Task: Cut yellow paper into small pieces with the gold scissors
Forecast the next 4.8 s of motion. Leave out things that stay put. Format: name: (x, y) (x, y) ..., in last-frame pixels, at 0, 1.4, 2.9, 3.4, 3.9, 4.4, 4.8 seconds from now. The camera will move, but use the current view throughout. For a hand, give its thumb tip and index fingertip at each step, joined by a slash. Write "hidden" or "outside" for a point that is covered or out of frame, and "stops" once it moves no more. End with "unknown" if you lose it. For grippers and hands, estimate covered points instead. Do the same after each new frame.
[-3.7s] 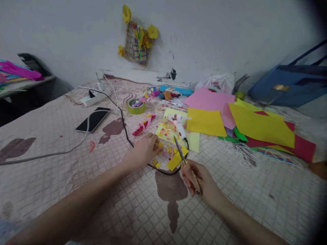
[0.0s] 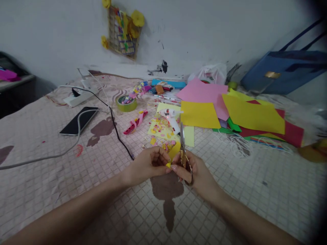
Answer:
left hand: (174, 171)/(169, 162) (173, 165)/(168, 168) (174, 173)/(168, 174) (175, 172)/(168, 174) (175, 171)/(167, 172) (173, 174)/(169, 173) (173, 173)/(169, 175)

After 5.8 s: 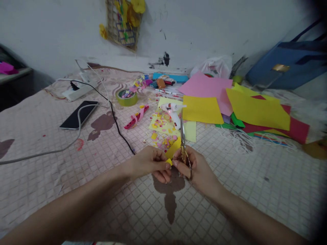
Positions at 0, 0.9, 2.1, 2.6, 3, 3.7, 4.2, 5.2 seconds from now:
gold scissors: (183, 148) (182, 148) (186, 147) (187, 146) (184, 148) (177, 164) stops
small yellow paper piece: (169, 161) (170, 162) (170, 159) (171, 158) (167, 152) (161, 142) stops
left hand: (178, 168)/(172, 171) (175, 161)/(170, 165) (177, 165)/(172, 166) (174, 157)/(172, 164) (172, 155)/(167, 159) (162, 145)/(160, 147) stops
right hand: (173, 162)/(177, 160) (172, 163)/(176, 160) (174, 160)/(177, 158) (175, 160)/(179, 157) (174, 158)/(178, 161) (171, 167)/(178, 177) stops

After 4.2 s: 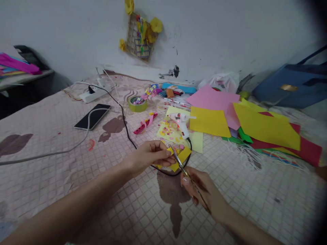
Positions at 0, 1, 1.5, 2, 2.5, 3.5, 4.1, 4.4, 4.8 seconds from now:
gold scissors: (185, 174) (185, 173) (185, 173) (189, 164) (190, 163) (201, 154) stops
small yellow paper piece: (171, 151) (169, 151) (169, 150) (162, 143) (162, 143) hidden hidden hidden hidden
small yellow paper piece: (159, 167) (159, 167) (159, 167) (159, 167) (159, 167) (185, 170) (182, 171) (181, 171) (180, 167)
left hand: (173, 154)/(169, 156) (174, 154)/(169, 156) (173, 154)/(169, 156) (157, 148)/(153, 151) (160, 145)/(157, 145) (182, 174)/(183, 168) (178, 171)/(182, 170) (181, 173)/(181, 170) (184, 168)/(180, 167)
right hand: (180, 178)/(186, 188) (180, 176)/(186, 188) (180, 176)/(186, 188) (187, 165)/(192, 181) (188, 165)/(190, 179) (187, 165)/(190, 165) (188, 167)/(189, 167) (186, 167)/(189, 167) (187, 164)/(188, 168)

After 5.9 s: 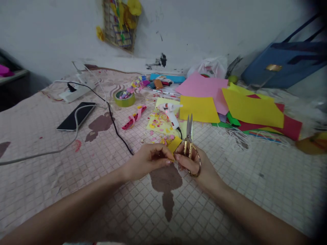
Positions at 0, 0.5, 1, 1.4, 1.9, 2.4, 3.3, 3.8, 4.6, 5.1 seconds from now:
gold scissors: (189, 142) (186, 143) (185, 144) (190, 143) (187, 143) (186, 144) (187, 143) (183, 147) (174, 160) (185, 144)
small yellow paper piece: (172, 161) (171, 160) (171, 161) (171, 157) (170, 158) (169, 158) (169, 157) (166, 149) (160, 141) (170, 158)
left hand: (173, 163)/(174, 163) (174, 164)/(170, 157) (174, 164)/(169, 156) (175, 165)/(172, 163) (175, 164)/(169, 165) (174, 164)/(170, 164) (174, 161)/(168, 163) (169, 150)/(165, 154) (161, 141)/(157, 146) (172, 156)/(169, 163)
right hand: (176, 155)/(178, 156) (174, 158)/(177, 158) (173, 159)/(176, 159) (175, 157)/(179, 156) (174, 158)/(178, 157) (173, 160)/(177, 157) (173, 158)/(177, 156) (175, 154)/(176, 161) (169, 164)/(175, 173) (172, 159)/(176, 156)

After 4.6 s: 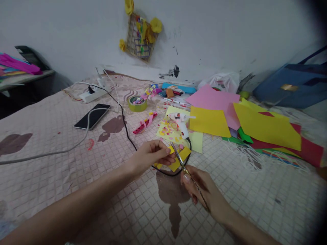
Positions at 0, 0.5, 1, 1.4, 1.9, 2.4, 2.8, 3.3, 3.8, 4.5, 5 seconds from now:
gold scissors: (185, 171) (197, 156) (196, 157) (195, 157) (195, 157) (195, 158) (194, 158) (195, 158) (184, 172) (184, 175) (184, 175)
small yellow paper piece: (172, 150) (180, 169) (179, 170) (179, 170) (179, 172) (179, 172) (179, 170) (178, 169) (170, 152) stops
left hand: (174, 151)/(169, 154) (184, 167)/(179, 173) (184, 172)/(179, 174) (185, 175)/(180, 177) (184, 173)/(178, 178) (184, 174)/(180, 177) (184, 176)/(179, 177) (184, 173)/(178, 176) (174, 156)/(169, 158) stops
right hand: (181, 175)/(185, 185) (183, 170)/(186, 167) (184, 171)/(187, 168) (183, 173)/(186, 170) (183, 174)/(186, 171) (183, 174)/(186, 169) (183, 174)/(186, 169) (182, 172)/(187, 170) (180, 178)/(187, 189) stops

